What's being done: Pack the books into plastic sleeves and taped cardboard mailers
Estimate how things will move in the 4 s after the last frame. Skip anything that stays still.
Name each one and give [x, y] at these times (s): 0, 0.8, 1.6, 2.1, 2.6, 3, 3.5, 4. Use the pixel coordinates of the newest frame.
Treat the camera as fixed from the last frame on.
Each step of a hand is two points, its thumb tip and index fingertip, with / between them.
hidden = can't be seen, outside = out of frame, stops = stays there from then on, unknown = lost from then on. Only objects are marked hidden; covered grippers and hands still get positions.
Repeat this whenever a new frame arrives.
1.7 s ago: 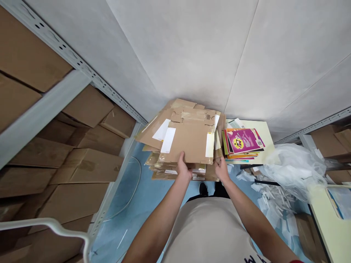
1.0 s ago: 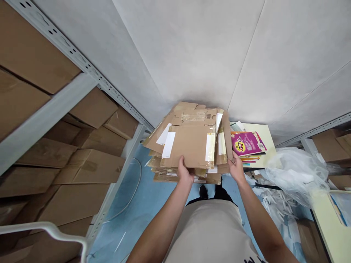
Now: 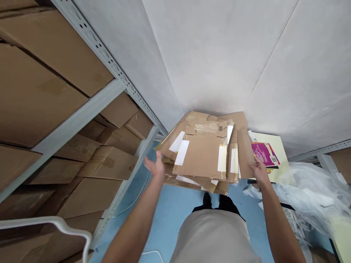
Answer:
brown cardboard box with white labels: [242, 143] [253, 144] [280, 155] [263, 143] [313, 120] [309, 154] outside outside
stack of flattened cardboard boxes: [200, 150] [193, 144] [196, 145] [177, 138] [177, 138] [177, 138] [177, 138] hidden
small bunch of flattened cartons with yellow tape: [233, 156] [231, 154] [237, 166] [236, 148] [208, 142] [202, 145] [202, 145] hidden
right hand: [247, 162]/[248, 153] [261, 155]/[260, 145] [306, 167]/[306, 155] [285, 161]/[284, 146] outside outside outside unknown

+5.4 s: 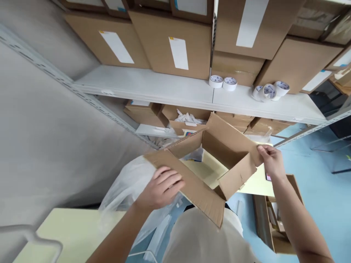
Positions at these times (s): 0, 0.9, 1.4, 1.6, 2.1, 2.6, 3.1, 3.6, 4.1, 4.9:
brown cardboard box with white labels: [207, 165] [221, 164] [220, 166] [218, 166] [216, 169] [221, 162] [219, 156] [222, 150] [227, 148] [225, 145]
left hand: [177, 181]/[185, 185] [201, 182]/[182, 158] [199, 178]/[199, 169] [191, 169]/[183, 158] [189, 165]/[182, 152] [196, 155]/[193, 145] [206, 150]/[205, 141] [225, 163]/[225, 147] [225, 149]/[220, 139] [225, 157]/[222, 140]
right hand: [257, 147]/[255, 148] [233, 160]/[252, 137] unknown

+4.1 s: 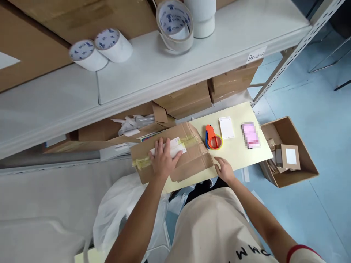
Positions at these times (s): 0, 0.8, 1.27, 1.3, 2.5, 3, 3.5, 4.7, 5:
brown cardboard box with white labels: [173, 155] [165, 155] [161, 170] [162, 172] [154, 205] [154, 205] hidden hidden [178, 178]
blue and orange tape dispenser: [212, 138] [213, 142] [231, 167] [229, 170] [178, 167] [179, 167] [180, 166] [197, 165] [229, 154]
left hand: [179, 150]/[169, 139] [184, 158]/[172, 140] [187, 174]/[183, 152] [189, 176]/[185, 153] [154, 161]/[155, 164] [149, 155]/[153, 157] unknown
right hand: [216, 165]/[212, 159] [213, 152]/[207, 150] [249, 180]/[251, 167] [248, 182]/[249, 170] [184, 159]/[192, 156] [184, 158]/[193, 156] [185, 156]/[193, 155] [209, 170]/[201, 149] [239, 156]/[230, 142]

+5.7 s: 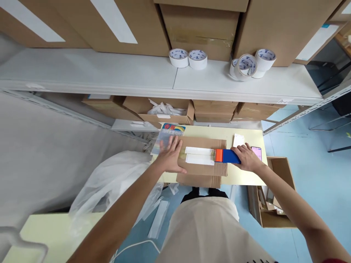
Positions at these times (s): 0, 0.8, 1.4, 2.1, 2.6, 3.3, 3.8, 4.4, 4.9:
brown cardboard box with white labels: [202, 159] [201, 156] [200, 156] [198, 158] [195, 164] [185, 168] [183, 166] [188, 168] [171, 178]
blue and orange tape dispenser: [228, 156] [241, 159] [248, 162] [233, 162] [230, 165] [231, 176] stops
left hand: [186, 172]/[186, 140] [208, 176]/[209, 145] [227, 176]/[227, 152] [223, 172]/[226, 149] [214, 166]/[214, 150] [177, 166]/[169, 148] [160, 158]/[168, 146] [160, 171]/[169, 155] [154, 170]/[161, 154]
right hand: [232, 162]/[230, 151] [250, 163]/[239, 149] [256, 166]/[244, 151] [236, 171]/[239, 155] [231, 171]/[234, 159] [219, 178]/[226, 166] [227, 166]/[229, 161] [232, 170]/[228, 162] [229, 174]/[228, 158]

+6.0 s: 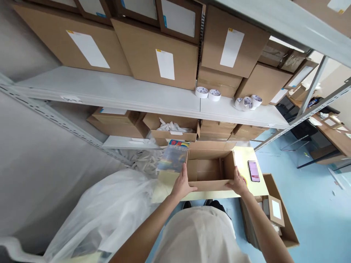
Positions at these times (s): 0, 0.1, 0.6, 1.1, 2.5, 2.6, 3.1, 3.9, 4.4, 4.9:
brown cardboard box with white labels: [211, 168] [213, 168] [213, 166] [213, 167] [208, 176] [207, 175] [210, 175] [212, 173] [209, 167] [209, 168]
colorful book in a plastic sleeve: [174, 156] [174, 156] [173, 155] [168, 156] [210, 171] [208, 170] [211, 169] stops
left hand: [196, 189]/[185, 163] [197, 187]/[185, 164] [165, 168]/[162, 166] [152, 164]/[151, 163] [203, 166]/[202, 162] [204, 169]/[201, 161] [173, 169]/[165, 164] [184, 204]/[191, 173] [186, 172]/[180, 164] [187, 172]/[175, 163]
right hand: [227, 185]/[233, 164] [215, 189]/[216, 165] [193, 193]/[183, 181] [193, 192]/[182, 182] [226, 184]/[236, 167] [226, 184]/[235, 167] [247, 169]/[252, 165] [238, 181]/[231, 173] [233, 174]/[233, 171] [230, 154]/[230, 145]

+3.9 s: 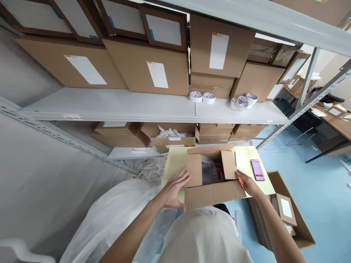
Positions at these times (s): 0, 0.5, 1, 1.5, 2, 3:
brown cardboard box with white labels: [213, 175] [209, 170] [210, 171] [211, 168] [211, 167] [209, 171]
left hand: [186, 209]/[192, 176] [186, 177]/[181, 169] [188, 177]/[176, 168] [205, 174]/[205, 162] [208, 173]/[207, 162] [213, 160]/[213, 159]
right hand: [240, 181]/[233, 173] [235, 175]/[234, 171] [229, 154]/[229, 145] [228, 171]/[228, 158] [235, 183]/[234, 180] unknown

